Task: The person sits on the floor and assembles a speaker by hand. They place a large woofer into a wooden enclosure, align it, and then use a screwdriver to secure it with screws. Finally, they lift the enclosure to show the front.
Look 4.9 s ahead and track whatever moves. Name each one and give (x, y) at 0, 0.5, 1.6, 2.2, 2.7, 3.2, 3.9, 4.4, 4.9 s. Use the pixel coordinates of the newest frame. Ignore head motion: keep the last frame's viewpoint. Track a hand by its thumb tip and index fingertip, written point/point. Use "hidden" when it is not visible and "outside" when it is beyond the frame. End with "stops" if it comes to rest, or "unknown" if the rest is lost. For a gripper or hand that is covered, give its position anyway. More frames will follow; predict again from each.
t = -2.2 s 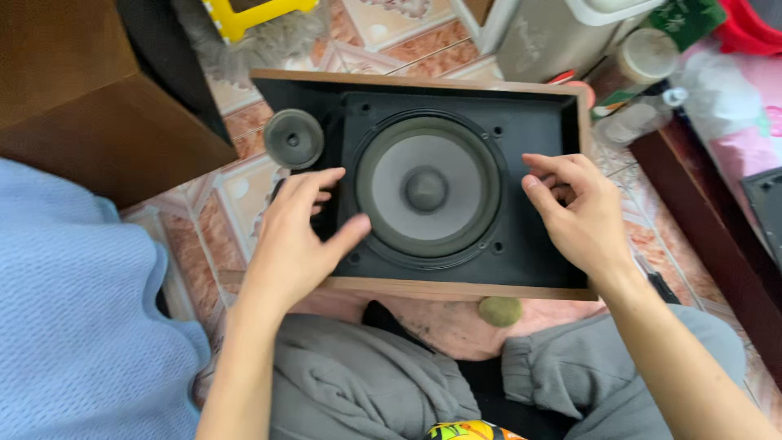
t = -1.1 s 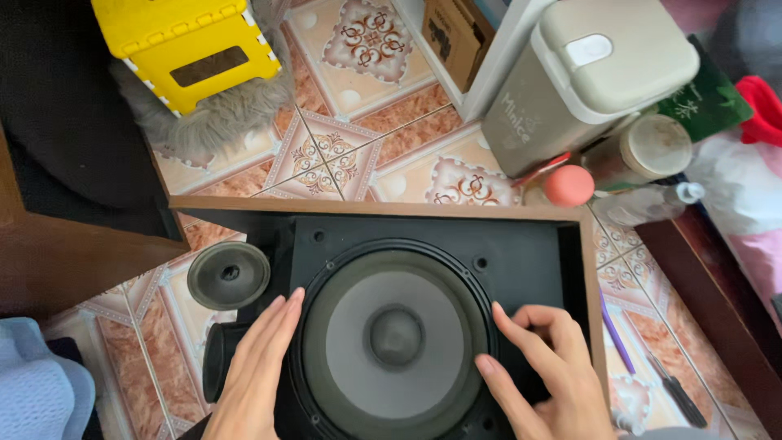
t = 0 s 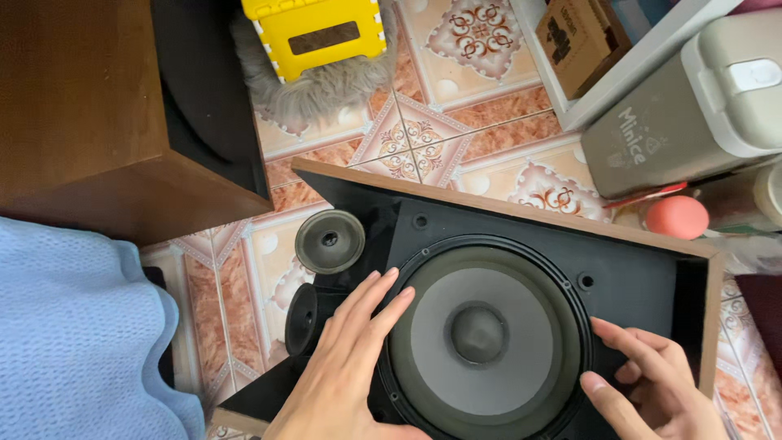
small black screw: hidden hidden hidden hidden (654, 394) (676, 396) outside (587, 437) outside
left hand: outside/(409, 293) (432, 431)/(405, 288) outside/(377, 280) (367, 429)/outside outside outside outside/(519, 422) outside/(415, 293) outside/(391, 290)
right hand: (588, 380)/(600, 327) (573, 381)/(580, 324) (674, 414)/(689, 350) outside (669, 406)/(656, 390) (693, 405)/(680, 403) outside outside/(597, 434) outside

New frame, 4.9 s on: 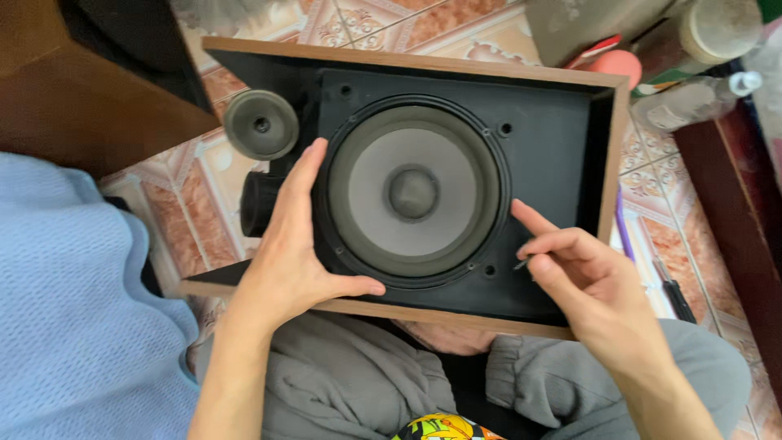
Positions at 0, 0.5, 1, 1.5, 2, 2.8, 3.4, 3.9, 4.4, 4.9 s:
small black screw: (522, 263) (537, 258) (542, 257) (540, 255) (513, 125) (483, 134) hidden hidden hidden hidden
left hand: (384, 291)/(317, 149) (382, 292)/(320, 150) (383, 292)/(322, 151) (385, 291)/(324, 148) (384, 293)/(320, 149) (381, 301)/(315, 153) (381, 300)/(313, 151) (382, 298)/(314, 152) (377, 302)/(372, 211) (386, 294)/(383, 265)
right hand: (534, 260)/(523, 260) (546, 256)/(538, 264) (550, 258)/(545, 255) (550, 253)/(538, 259) (521, 121)/(525, 116) (491, 126)/(497, 128) (471, 129)/(507, 144) (472, 142)/(516, 138) (474, 121)/(524, 156) (518, 281)/(559, 309)

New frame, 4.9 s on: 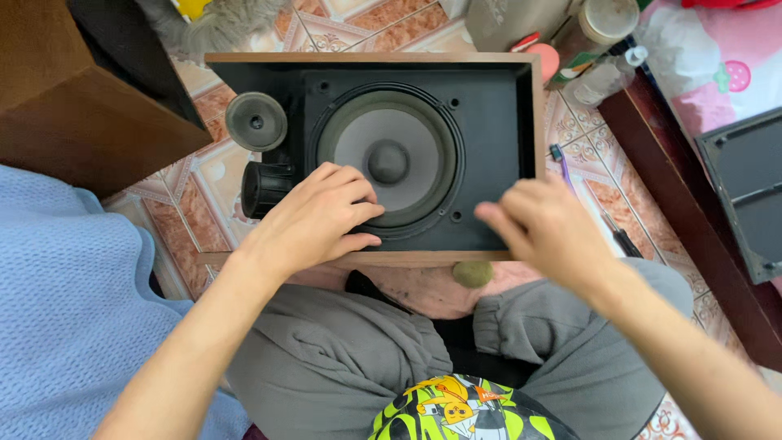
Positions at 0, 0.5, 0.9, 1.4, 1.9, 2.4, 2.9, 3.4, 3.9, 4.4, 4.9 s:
round grey-cone woofer: (387, 160) (394, 161) (394, 164) (396, 164) (398, 163) (398, 163) (403, 166) (412, 167) (388, 159) stops
left hand: (377, 243)/(371, 218) (405, 244)/(398, 220) (398, 246)/(398, 222) (404, 238)/(397, 230) (400, 234)/(396, 237) (401, 225)/(392, 241) (407, 230)/(406, 246) (368, 248)/(380, 199) (298, 193)/(283, 148) (303, 142)/(294, 153) (310, 140)/(308, 146)
right hand: (479, 210)/(515, 228) (457, 215)/(452, 221) (447, 209)/(457, 209) (458, 233)/(462, 228) (435, 278)/(432, 237) (445, 213)/(459, 221) (477, 224)/(477, 218) (434, 226)/(432, 214) (388, 238)/(382, 212) (390, 239)/(361, 207) (386, 233)/(371, 214)

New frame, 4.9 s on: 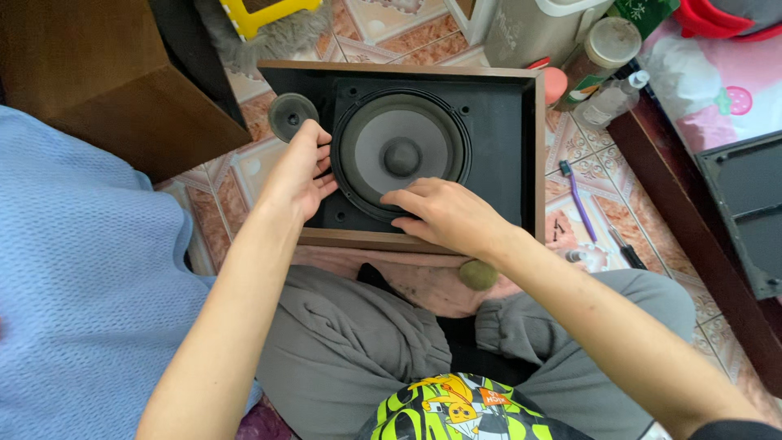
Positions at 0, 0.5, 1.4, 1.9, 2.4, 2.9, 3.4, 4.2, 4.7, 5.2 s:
left hand: (338, 133)/(336, 143) (349, 140)/(330, 150) (346, 132)/(334, 142) (345, 135)/(334, 147) (352, 139)/(330, 143) (338, 151)/(324, 134) (338, 154)/(326, 147) (336, 147)/(325, 138) (338, 148)/(326, 141) (342, 148)/(324, 141)
right hand: (397, 218)/(384, 200) (489, 234)/(483, 226) (462, 231)/(455, 197) (464, 232)/(469, 198) (467, 229)/(457, 204) stops

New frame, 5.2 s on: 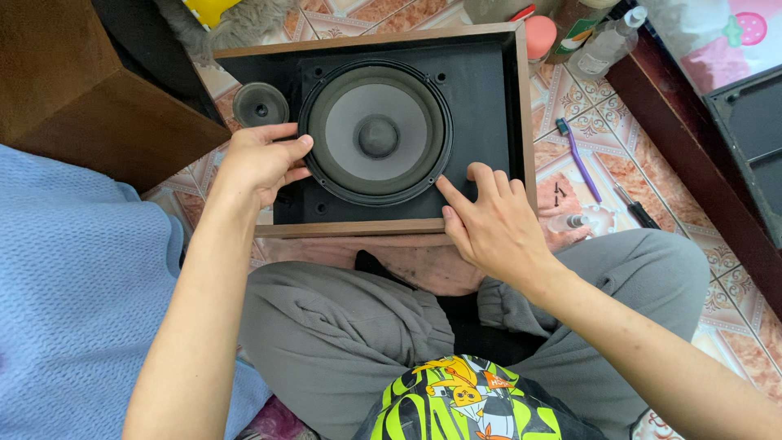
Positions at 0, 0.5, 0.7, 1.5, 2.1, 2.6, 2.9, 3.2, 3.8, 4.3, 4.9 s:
left hand: (311, 136)/(295, 130) (313, 136)/(302, 133) (316, 138)/(303, 134) (319, 133)/(323, 117) (315, 140)/(310, 118) (318, 132)/(312, 110) (314, 122)/(305, 101) (318, 117)/(315, 105) (306, 103)/(310, 106) (323, 118)/(322, 110) (326, 107)/(324, 106)
right hand: (446, 207)/(436, 177) (447, 207)/(439, 178) (447, 207)/(445, 180) (358, 204)/(338, 171) (338, 188)/(340, 184) (334, 187)/(337, 185) stops

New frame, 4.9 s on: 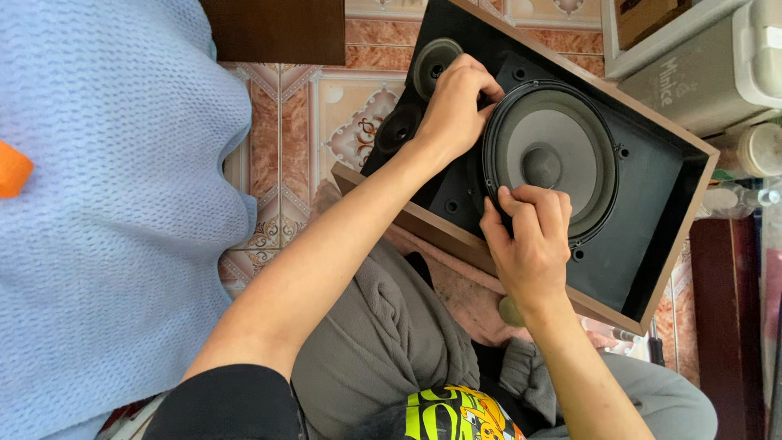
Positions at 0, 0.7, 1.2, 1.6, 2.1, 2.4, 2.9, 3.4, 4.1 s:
left hand: (500, 107)/(505, 105) (495, 108)/(507, 99) (485, 106)/(499, 95) (479, 101)/(487, 89) (485, 102)/(481, 81) (487, 102)/(485, 88) (485, 101)/(484, 90) (531, 162)/(536, 143) (525, 237)/(536, 187)
right hand: (495, 196)/(503, 201) (493, 198)/(504, 200) (502, 201)/(508, 198) (509, 195)/(510, 205) (514, 202)/(510, 220) (512, 199)/(512, 224) (497, 202)/(508, 226) (583, 284)/(588, 277) (644, 243)/(646, 237)

